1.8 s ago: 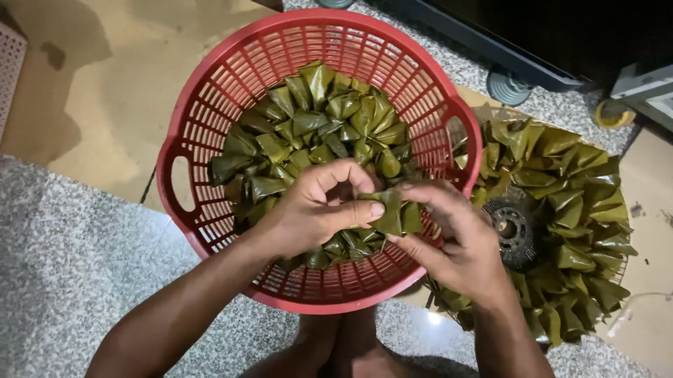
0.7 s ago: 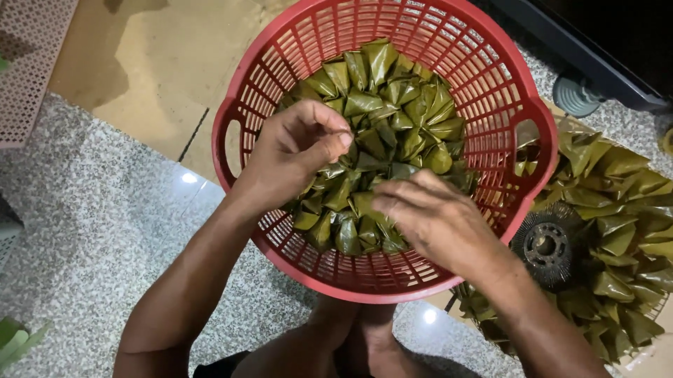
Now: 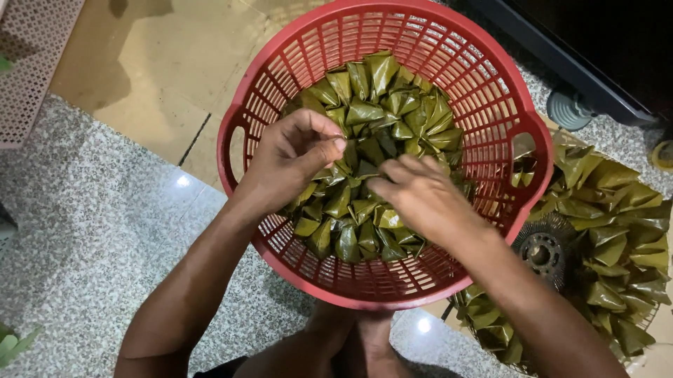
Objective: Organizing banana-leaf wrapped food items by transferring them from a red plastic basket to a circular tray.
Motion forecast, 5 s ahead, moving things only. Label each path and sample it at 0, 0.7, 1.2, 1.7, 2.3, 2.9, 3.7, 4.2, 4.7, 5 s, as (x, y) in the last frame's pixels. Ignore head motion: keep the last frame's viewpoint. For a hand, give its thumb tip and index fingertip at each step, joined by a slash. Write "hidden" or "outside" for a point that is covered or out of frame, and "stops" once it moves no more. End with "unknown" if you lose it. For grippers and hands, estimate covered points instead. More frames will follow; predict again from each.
banana-leaf wrapped pyramid dumpling: hidden hidden hidden hidden hidden (506, 227) (409, 199) (415, 197) (406, 180) (401, 181)
left hand: (342, 151)/(340, 140) (340, 154)/(340, 144) (350, 159)/(347, 143) (357, 165)/(358, 153) (364, 177)/(369, 166) (459, 258)/(464, 195) (393, 195)/(388, 191) (381, 176)/(378, 173) stops
right hand: (380, 190)/(369, 187) (366, 199)/(363, 204) (351, 200)/(354, 213) (579, 241)/(581, 226) (532, 277)/(529, 262) (535, 233)/(529, 206) (407, 225)/(413, 173) (430, 217)/(417, 189) (419, 206)/(397, 200) (422, 210)/(402, 204)

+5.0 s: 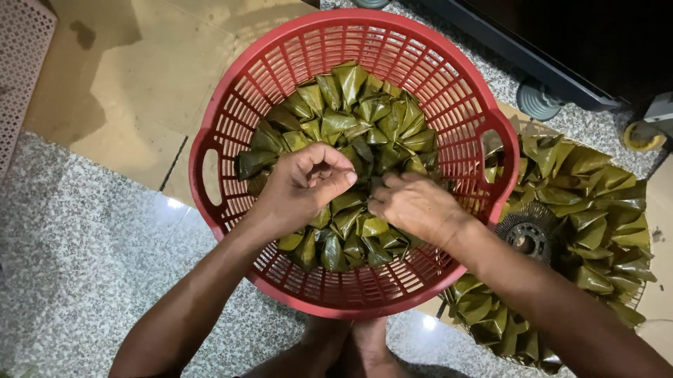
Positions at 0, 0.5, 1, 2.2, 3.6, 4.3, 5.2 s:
banana-leaf wrapped pyramid dumpling: hidden hidden hidden hidden (537, 152) (451, 214) (425, 255)
left hand: (350, 180)/(350, 177) (352, 180)/(355, 176) (355, 182)/(357, 170) (352, 197)/(359, 184) (369, 205)/(372, 193) (445, 247)/(443, 195) (417, 291)/(440, 218)
right hand: (403, 209)/(383, 205) (390, 210)/(378, 211) (500, 195)/(503, 179) (515, 201)/(524, 193) (555, 151)/(551, 149) (502, 248)/(485, 225) (429, 248)/(449, 244)

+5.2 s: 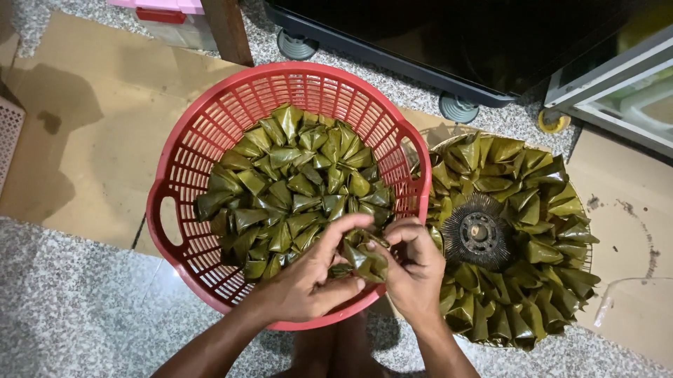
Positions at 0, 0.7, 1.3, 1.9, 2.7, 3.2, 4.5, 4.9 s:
banana-leaf wrapped pyramid dumpling: (365, 255) (362, 268) (357, 271) (359, 271) (352, 267) (370, 165) (366, 154) (378, 163)
left hand: (359, 289)/(369, 219) (353, 286)/(356, 249) (345, 289)/(359, 238) (362, 298)/(357, 238) (348, 294)/(362, 267) (365, 187)/(372, 180) (367, 169)/(363, 149) (383, 171)/(369, 155)
right hand: (371, 249)/(386, 242) (366, 268)/(371, 258) (348, 310)/(358, 275) (375, 289)/(387, 285) (359, 290)/(363, 279) (435, 288)/(438, 280) (467, 312)/(468, 308) (466, 311)/(467, 308)

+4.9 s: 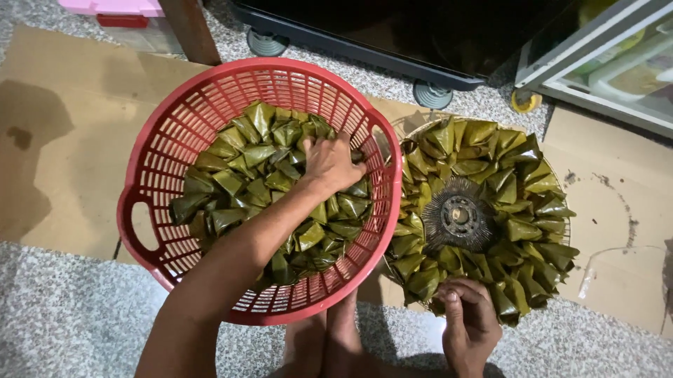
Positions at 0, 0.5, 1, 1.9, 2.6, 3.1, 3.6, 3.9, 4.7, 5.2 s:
banana-leaf wrapped pyramid dumpling: hidden hidden hidden (472, 152) (368, 250) (373, 252) (371, 261) (367, 269) (362, 291) (371, 285)
left hand: (360, 164)/(345, 149) (352, 168)/(347, 160) (358, 163)/(351, 159) (319, 199)/(326, 170) (347, 260)/(344, 248) (348, 275)/(347, 258) (355, 285)/(365, 256) (353, 290)/(349, 284) (350, 287)/(342, 276) (352, 304)/(367, 267)
right hand: (447, 295)/(448, 293) (447, 230)/(453, 224) (447, 157)/(459, 154) (457, 154)/(465, 147) (366, 269)/(377, 232) (386, 265)/(382, 236) (386, 263)/(395, 249) (381, 273)/(383, 262) (354, 309)/(371, 292) (368, 303)/(380, 270)

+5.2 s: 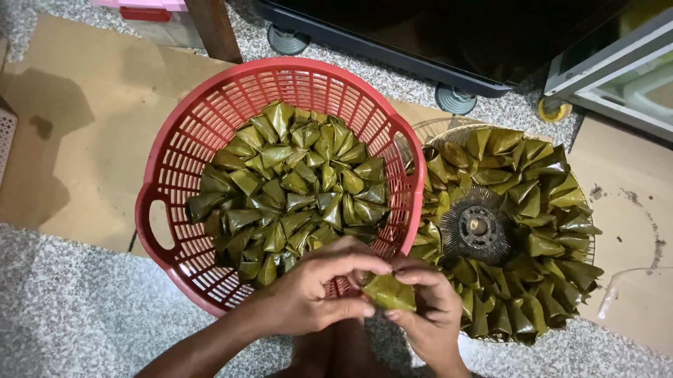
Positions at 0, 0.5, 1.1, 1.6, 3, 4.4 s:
banana-leaf wrapped pyramid dumpling: (389, 293) (371, 278) (361, 291) (360, 144) (370, 144) (361, 154)
left hand: (370, 311)/(387, 275) (355, 275)/(363, 253) (352, 306)/(361, 275) (349, 146)/(364, 138) (370, 158)/(377, 144) (383, 250)/(385, 203)
right hand: (385, 311)/(398, 278) (392, 291)/(378, 255) (370, 299)/(374, 276) (450, 292)/(444, 277) (469, 181)/(478, 181) (434, 226)/(478, 190)

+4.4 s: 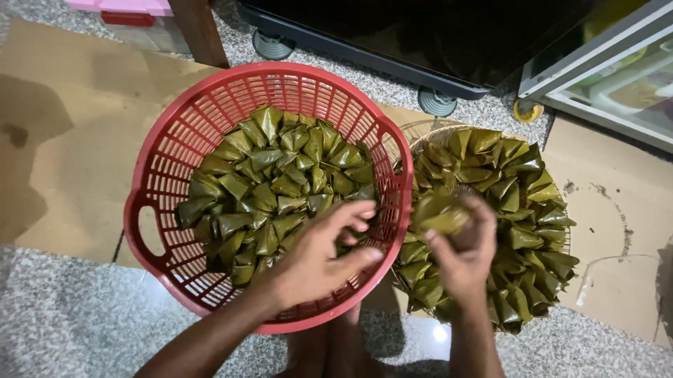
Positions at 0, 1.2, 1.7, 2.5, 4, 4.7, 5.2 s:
banana-leaf wrapped pyramid dumpling: (440, 214) (352, 276) (333, 138) (341, 139) (334, 144) hidden hidden
left hand: (371, 253)/(372, 207) (345, 294)/(354, 281) (330, 143)/(336, 132) (326, 151)/(345, 135) (325, 141)/(331, 132) (319, 211)/(326, 187) (347, 246)/(359, 221)
right hand: (419, 228)/(459, 191) (355, 292)/(359, 275) (458, 294)/(461, 278) (479, 308)/(481, 295) (432, 198)/(433, 180) (458, 249)/(455, 237) (439, 257)/(448, 246)

